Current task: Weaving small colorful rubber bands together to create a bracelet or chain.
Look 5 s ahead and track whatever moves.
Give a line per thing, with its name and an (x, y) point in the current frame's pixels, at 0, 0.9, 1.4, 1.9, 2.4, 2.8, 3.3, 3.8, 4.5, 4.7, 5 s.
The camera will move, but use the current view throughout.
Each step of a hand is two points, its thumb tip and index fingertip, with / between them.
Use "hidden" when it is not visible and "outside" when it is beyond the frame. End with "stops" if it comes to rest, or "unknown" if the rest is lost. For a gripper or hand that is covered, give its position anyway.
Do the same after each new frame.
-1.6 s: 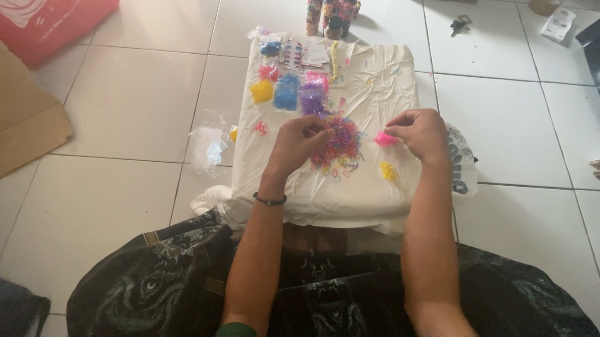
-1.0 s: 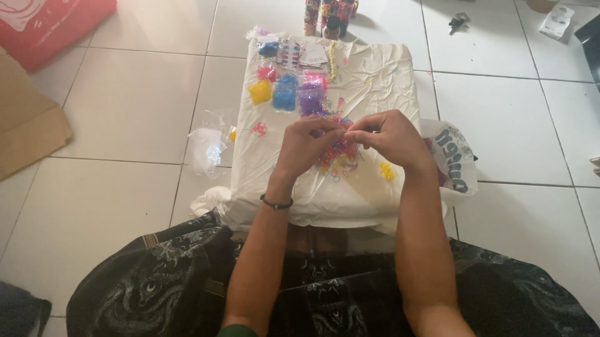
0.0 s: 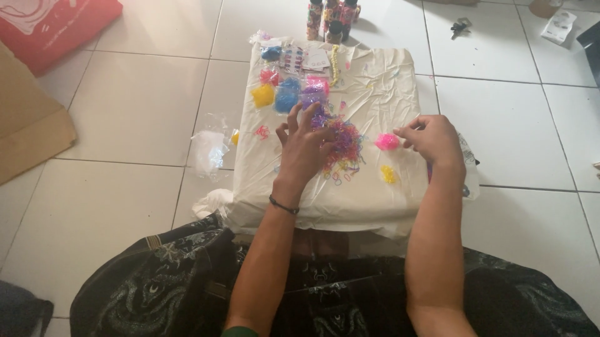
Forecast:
left hand: (331, 146)/(331, 144) (327, 130)/(326, 130) (329, 131)/(327, 129) (323, 132)/(319, 130) (322, 145)/(326, 143) (324, 135)/(326, 133) (326, 146)/(324, 141) (330, 133)/(327, 134) (338, 131)/(333, 127) (338, 132)/(333, 129) (340, 133)/(338, 134)
right hand: (401, 133)/(405, 135) (342, 134)/(340, 128) (342, 136)/(341, 130) (348, 132)/(346, 129) (350, 133)/(347, 129) (348, 136)/(345, 132) (350, 135)/(347, 131) (347, 136)/(344, 131) (343, 137)/(339, 131) (344, 135)/(339, 134) (343, 135)/(340, 136)

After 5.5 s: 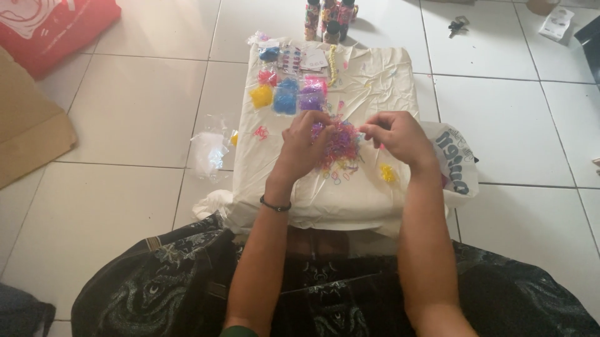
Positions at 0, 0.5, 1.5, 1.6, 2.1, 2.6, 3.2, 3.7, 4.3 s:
left hand: (331, 128)/(330, 124) (321, 127)/(322, 124) (323, 149)/(309, 138) (329, 158)/(308, 146) (321, 149)/(304, 140) (309, 143)/(303, 137) (317, 142)/(315, 137) (318, 140)/(319, 136) (326, 140)/(326, 132)
right hand: (364, 129)/(364, 135) (394, 136)/(396, 141) (358, 145)/(359, 134) (355, 147)/(354, 131) (356, 141)/(352, 131) (348, 147)/(338, 142) (349, 139)/(343, 134) (343, 141)/(337, 133) (339, 137)/(334, 129)

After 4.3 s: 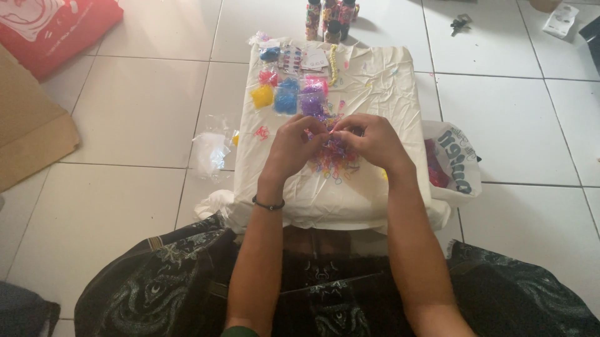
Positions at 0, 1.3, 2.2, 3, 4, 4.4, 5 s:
left hand: (326, 139)/(326, 132) (323, 148)/(319, 143) (329, 139)/(329, 132) (329, 140)/(328, 132) (330, 139)/(326, 134) (319, 136)/(316, 133) (318, 137)/(317, 132)
right hand: (339, 137)/(334, 129) (351, 128)/(349, 124) (339, 134)/(333, 131) (342, 138)/(338, 136) (355, 134)/(353, 131) (393, 137)/(391, 140) (369, 145)/(371, 139)

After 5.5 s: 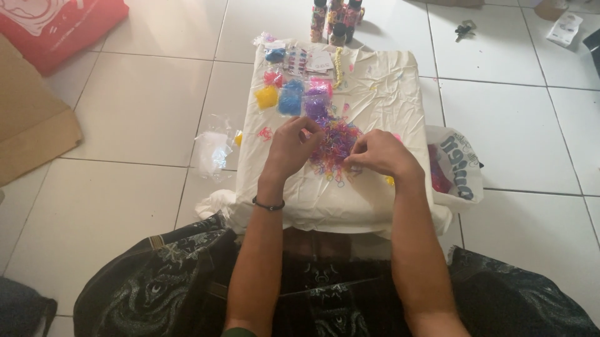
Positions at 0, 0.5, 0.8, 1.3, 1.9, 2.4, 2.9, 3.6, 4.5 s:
left hand: (321, 137)/(320, 133) (325, 138)/(324, 134) (332, 145)/(332, 138) (341, 149)/(340, 143) (320, 147)/(317, 140) (268, 167)/(268, 160) (267, 163)/(268, 157) (328, 179)/(324, 173) (301, 164)/(301, 160)
right hand: (346, 162)/(354, 161) (358, 154)/(359, 153) (347, 151)/(352, 151) (343, 151)/(348, 152) (347, 145)/(345, 146) (354, 142)/(349, 143) (359, 140)/(353, 140) (359, 154)/(358, 158) (366, 152)/(364, 157)

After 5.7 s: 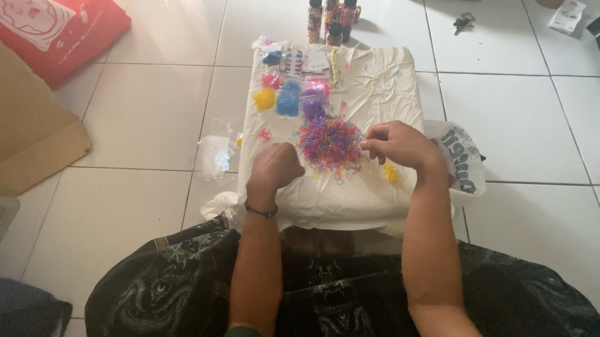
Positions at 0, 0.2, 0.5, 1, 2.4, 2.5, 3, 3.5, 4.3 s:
left hand: (298, 172)/(293, 168) (359, 170)/(354, 168) (369, 160)/(372, 155) (258, 107)/(259, 107) (344, 161)/(345, 148) (341, 154)/(343, 153) (336, 158)/(339, 156) (330, 158)/(336, 154) (337, 156)/(338, 149)
right hand: (364, 145)/(363, 151) (377, 132)/(376, 140) (397, 129)/(396, 135) (372, 153)/(371, 151) (360, 160)/(353, 157) (361, 160)/(354, 157) (352, 161)/(347, 158) (333, 159)/(338, 154) (359, 142)/(356, 141)

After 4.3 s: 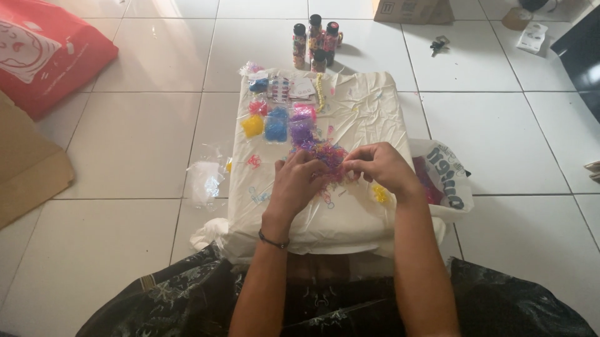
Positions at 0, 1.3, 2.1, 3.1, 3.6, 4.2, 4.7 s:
left hand: (327, 180)/(327, 173) (338, 167)/(334, 164) (313, 154)/(311, 152) (315, 162)/(314, 158) (327, 170)/(314, 142) (305, 163)/(303, 145) (305, 163)/(304, 156)
right hand: (348, 166)/(344, 164) (339, 164)/(336, 158) (399, 119)/(395, 122) (376, 125)/(377, 124) (387, 122)/(388, 120) (391, 124)/(388, 119) (374, 123)/(373, 118)

